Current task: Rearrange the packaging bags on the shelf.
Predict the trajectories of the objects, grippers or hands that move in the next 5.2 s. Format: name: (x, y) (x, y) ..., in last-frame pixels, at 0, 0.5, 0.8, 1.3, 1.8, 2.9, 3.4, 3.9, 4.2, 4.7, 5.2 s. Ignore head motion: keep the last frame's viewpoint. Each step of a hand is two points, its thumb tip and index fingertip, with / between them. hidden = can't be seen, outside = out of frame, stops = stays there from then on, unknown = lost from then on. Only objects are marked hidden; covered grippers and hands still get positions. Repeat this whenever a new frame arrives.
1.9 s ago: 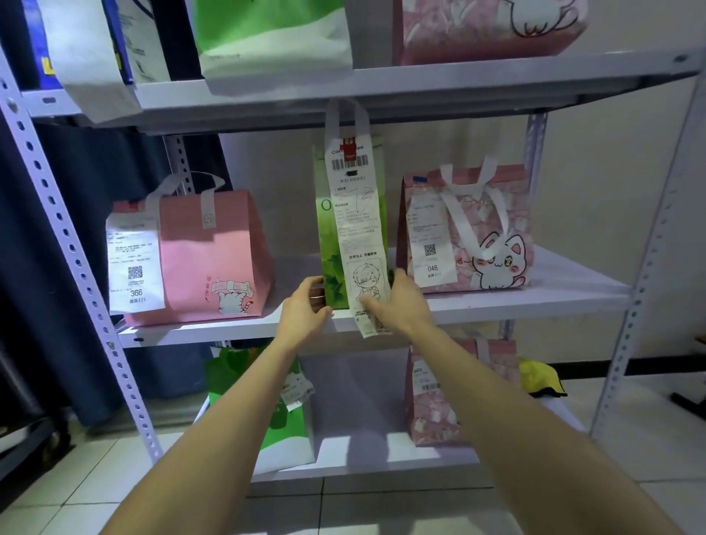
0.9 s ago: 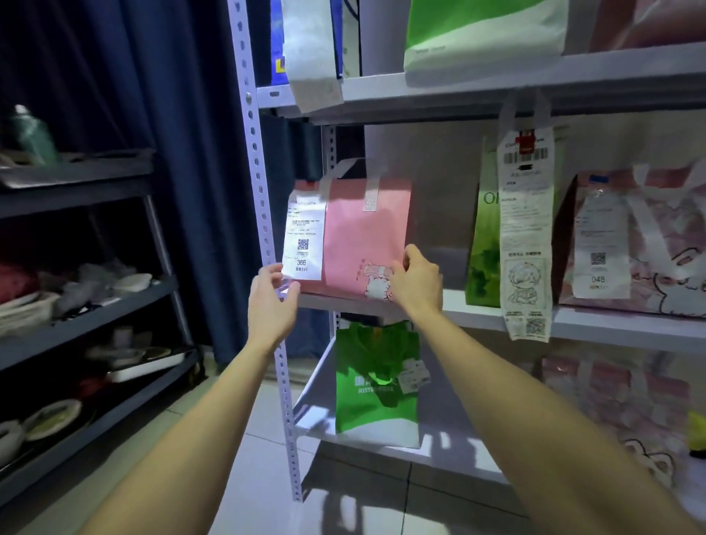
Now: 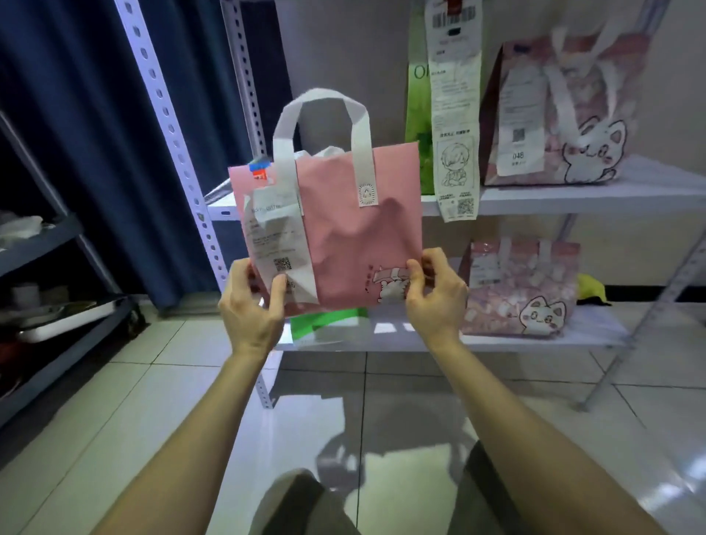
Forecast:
plain pink bag with receipt 366: (331, 229) (425, 306) (411, 303) (418, 296) (423, 305) stops
pink patterned cat bag with receipt 046: (565, 110) (565, 110) (565, 110) (565, 110) (565, 110) (572, 119) (608, 117) outside (316, 54) (291, 135) (286, 133)
left hand: (278, 274)/(263, 273) (379, 340)/(369, 332) (365, 326)/(357, 311) (382, 328)/(375, 309) (413, 305)/(412, 298) (534, 175)/(504, 139) (521, 151)/(514, 129) (381, 73)/(364, 48) (252, 113)/(232, 93) (244, 184)/(228, 145) (238, 200)/(219, 157)
right hand: (416, 263)/(416, 268) (493, 336)/(488, 332) (475, 334)/(473, 334) (479, 329)/(471, 318) (501, 304)/(498, 296) (605, 160)/(631, 161) (677, 181)/(685, 176) (577, 68)/(585, 70) (404, 125)/(407, 106) (350, 178)/(345, 170) (334, 181)/(343, 173)

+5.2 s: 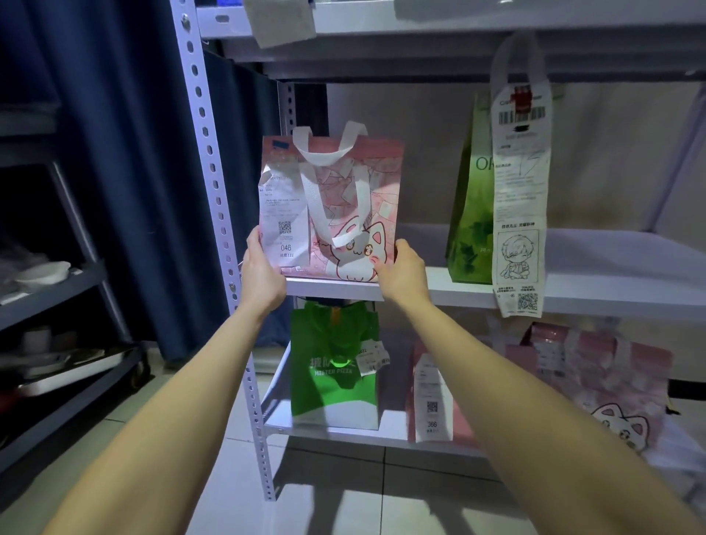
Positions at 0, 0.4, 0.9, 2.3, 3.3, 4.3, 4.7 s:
plain pink bag with receipt 366: (441, 403) (441, 403) (441, 403) (690, 402) (602, 225) (604, 230) (604, 230)
left hand: (274, 272)/(261, 227) (286, 304)/(280, 275) (414, 404)/(397, 380) (597, 396)/(606, 396) (555, 276)/(551, 242) (548, 334)/(561, 309) (526, 387)/(509, 370)
right hand: (378, 260)/(387, 250) (420, 290)/(414, 282) (525, 413)/(547, 404) outside (686, 270)/outside (696, 341)/(702, 333) (630, 406)/(660, 399)

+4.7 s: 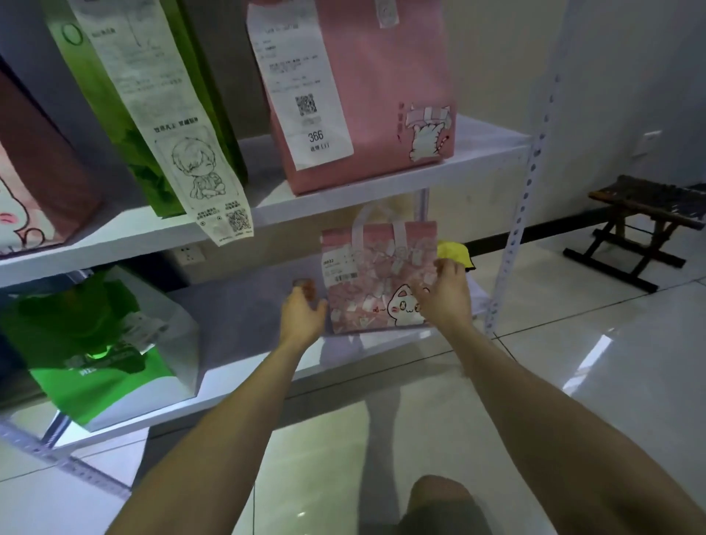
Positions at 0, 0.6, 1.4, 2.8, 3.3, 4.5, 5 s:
pink patterned cat bag with small label: (381, 277) (315, 303) (248, 318) (228, 312) (138, 356) (124, 351) (124, 351)
green and white Mister Pizza bag: (101, 347) (101, 347) (112, 348) (36, 435) outside (193, 435) (289, 315)
left hand: (323, 300)/(311, 287) (278, 352)/(265, 327) (75, 382)/(41, 382) (63, 471)/(53, 501) outside (117, 431)/(112, 449) (232, 311)/(228, 325)
right hand: (410, 284)/(434, 268) (353, 333)/(369, 308) (199, 366)/(198, 357) (278, 323)/(278, 313) (202, 359)/(209, 361) (257, 396)/(249, 412) (332, 328)/(336, 338)

